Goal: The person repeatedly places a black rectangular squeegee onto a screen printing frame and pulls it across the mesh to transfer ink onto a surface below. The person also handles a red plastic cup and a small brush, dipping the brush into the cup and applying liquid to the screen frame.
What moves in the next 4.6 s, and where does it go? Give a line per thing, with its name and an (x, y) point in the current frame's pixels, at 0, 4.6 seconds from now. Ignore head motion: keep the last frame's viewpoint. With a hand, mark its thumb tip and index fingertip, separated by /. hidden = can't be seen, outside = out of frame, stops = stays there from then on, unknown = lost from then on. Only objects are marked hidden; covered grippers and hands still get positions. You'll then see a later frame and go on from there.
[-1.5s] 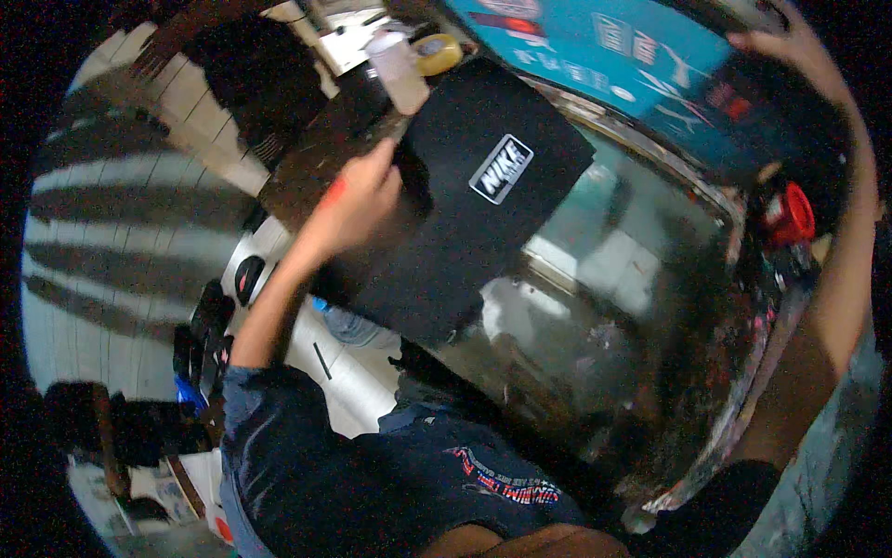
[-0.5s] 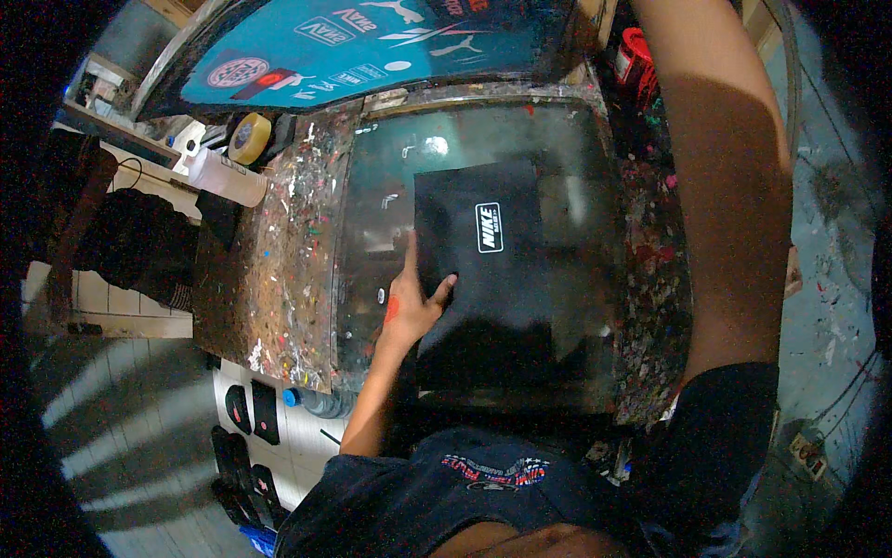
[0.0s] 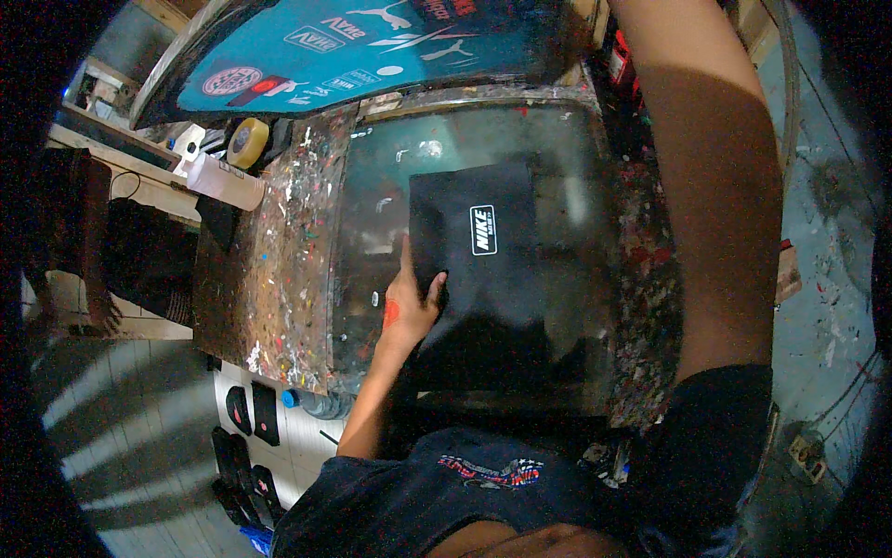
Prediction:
blue mesh screen printing frame: (348, 49) (324, 56)
black fabric panel with Nike logo: (477, 272) (452, 368)
left hand: (443, 277)/(403, 236) (498, 277)/(492, 209)

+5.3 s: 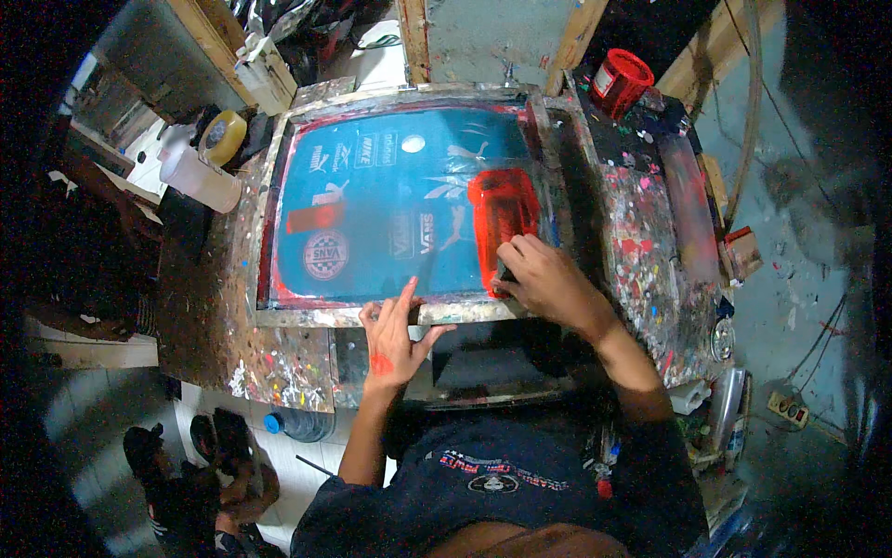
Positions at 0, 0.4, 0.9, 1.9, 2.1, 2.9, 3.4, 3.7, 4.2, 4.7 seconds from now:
blue mesh screen printing frame: (404, 206) (408, 208) (388, 138) (397, 62) (399, 49) (404, 41) (403, 38) (403, 36) (402, 33) (398, 195)
small black squeegee: (505, 271) (503, 282) (545, 147) hidden hidden hidden hidden hidden hidden (515, 259)
clear plastic film with red print: (687, 206) (687, 206) (687, 206) (687, 206) (687, 206) (527, 197) (523, 191) (521, 192) (526, 198) (673, 211)
black fabric panel with Nike logo: hidden hidden hidden (491, 276) (491, 276) (491, 276) (500, 272) (502, 269) (490, 351) (490, 351)
left hand: (447, 332)/(411, 277) (444, 334)/(403, 285) (434, 234)/(362, 177) (410, 200)/(391, 189) (641, 273)/(640, 258) (473, 292)/(485, 214) (463, 304)/(474, 223) (466, 304)/(475, 224) (504, 270)/(505, 213) (438, 314)/(398, 234)
right hand: (498, 278)/(509, 254) (495, 282)/(499, 256) (521, 191)/(540, 101) unknown

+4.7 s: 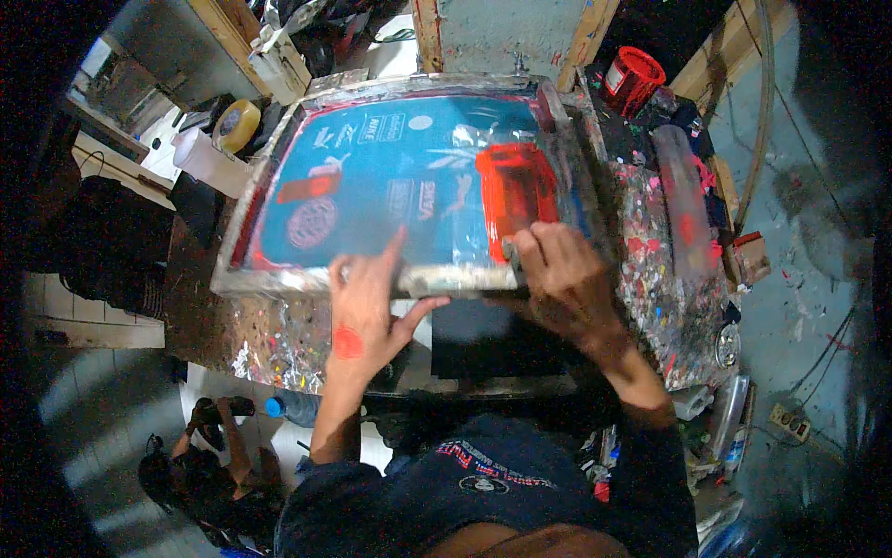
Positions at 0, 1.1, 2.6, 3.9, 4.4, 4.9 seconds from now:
blue mesh screen printing frame: (397, 188) (413, 196) (425, 29) (398, 40) stops
small black squeegee: (511, 252) (501, 284) hidden hidden hidden hidden
clear plastic film with red print: (683, 202) (683, 202) (683, 202) (521, 188) stops
left hand: (435, 305)/(397, 225) (432, 324)/(390, 273) (388, 215)/(352, 192) (458, 309)/(478, 228) unknown
right hand: (493, 287)/(523, 237) (495, 308)/(495, 280) outside outside unknown

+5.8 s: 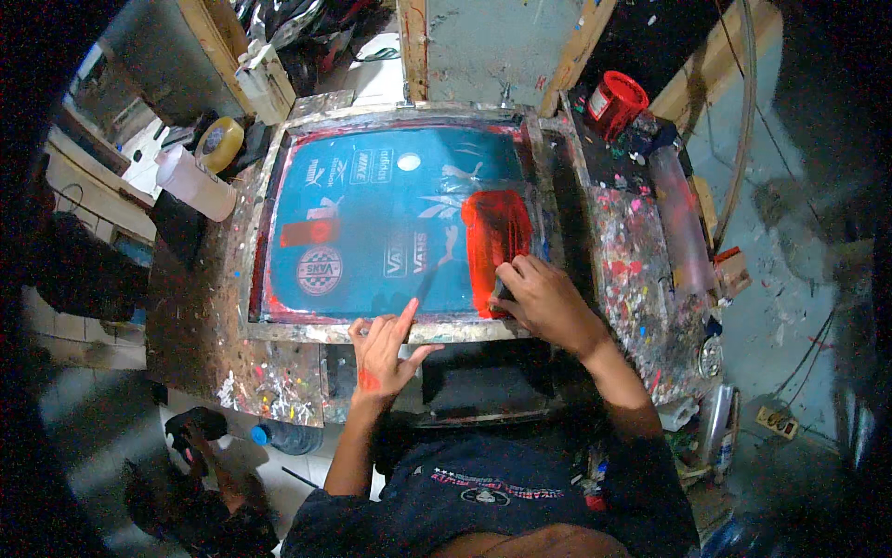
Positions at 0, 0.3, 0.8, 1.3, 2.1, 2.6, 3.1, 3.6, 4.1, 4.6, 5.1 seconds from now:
blue mesh screen printing frame: (397, 223) (399, 223) (399, 224) (398, 223) (388, 70) (405, 56) (393, 66) (396, 60) (399, 60) (397, 57) (395, 218)
small black squeegee: (503, 290) (509, 188) (504, 170) (497, 303) hidden hidden hidden hidden hidden hidden (503, 296)
clear plastic film with red print: (679, 220) (679, 220) (679, 220) (679, 220) (679, 220) (679, 220) (647, 216) (516, 220) (512, 219) (517, 221) (655, 215)
black fabric panel with Nike logo: (484, 377) (484, 377) (484, 377) (484, 377) (484, 296) (239, 320) (239, 320) hidden hidden hidden hidden
left hand: (434, 349)/(408, 297) (440, 348)/(416, 301) (435, 354)/(395, 307) (422, 347)/(385, 305) (442, 237)/(428, 221) (381, 236)/(344, 211) (634, 319)/(641, 295) (455, 328)/(471, 253) (457, 334)/(471, 257) (498, 299)/(498, 236) (437, 339)/(405, 274)
right hand: (496, 300)/(505, 277) (499, 193)/(515, 175) (490, 184)/(502, 158) (479, 332)/(489, 299) (511, 47)/outside (555, 10)/outside (510, 10)/outside outside outside outside (478, 330)/(509, 271)

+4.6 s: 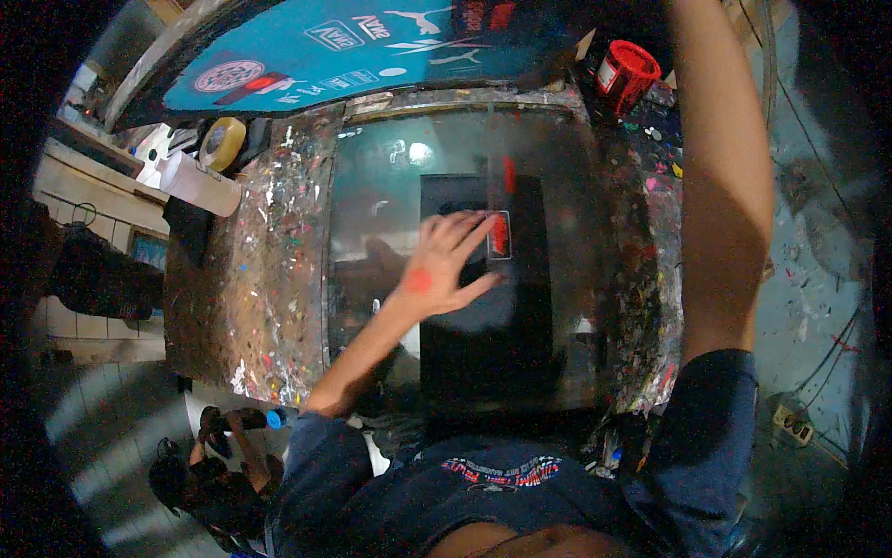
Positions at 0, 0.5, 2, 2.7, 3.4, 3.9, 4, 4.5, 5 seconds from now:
blue mesh screen printing frame: (355, 49) (380, 209) (320, 84) (366, 50) (327, 77) (351, 53) stops
clear plastic film with red print: (513, 204) (666, 195) (666, 195) (666, 195) (637, 193) (505, 205) stops
black fabric panel with Nike logo: (486, 289) (486, 289) (483, 301) (270, 297) (245, 322) (245, 322) (245, 322) hidden hidden
left hand: (497, 285)/(494, 220) (430, 328)/(392, 264) (451, 212)/(431, 179) (226, 270)/(181, 274) (613, 280)/(608, 259) (457, 304)/(467, 232) (458, 310)/(468, 235) stops
right hand: outside (470, 320)/(499, 259) (490, 83)/outside outside outside outside outside outside outside

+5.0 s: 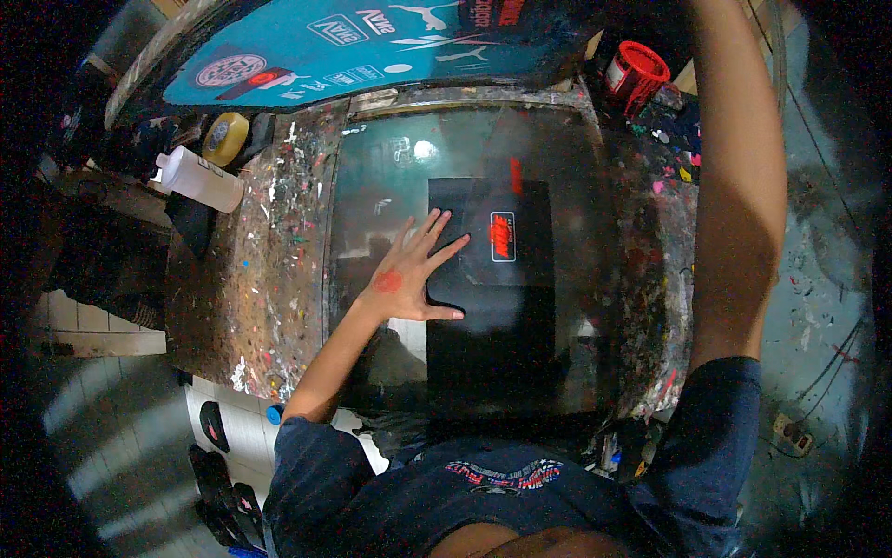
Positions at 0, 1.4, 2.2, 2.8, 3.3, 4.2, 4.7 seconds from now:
blue mesh screen printing frame: (355, 46) (296, 122) (397, 210) (356, 199) (361, 51) (396, 12) (388, 28)
small black squeegee: hidden hidden (497, 179) (513, 244) hidden hidden hidden
clear plastic film with red print: (511, 205) hidden (670, 211) stops
black fabric panel with Nike logo: (491, 289) (462, 379) (462, 379) (462, 379) (480, 288) (270, 326) (270, 326)
black fabric panel with Nike logo: hidden hidden hidden hidden hidden (185, 210) (268, 252)
left hand: (459, 317)/(468, 236) (566, 287)/(547, 192) (445, 339)/(414, 293) (392, 288)/(347, 241) (443, 226)/(433, 210) (199, 236)/(198, 224) (335, 331)/(338, 311)
right hand: outside (538, 104)/(548, 10) (489, 195)/(500, 174) (499, 294)/(509, 211) outside outside outside

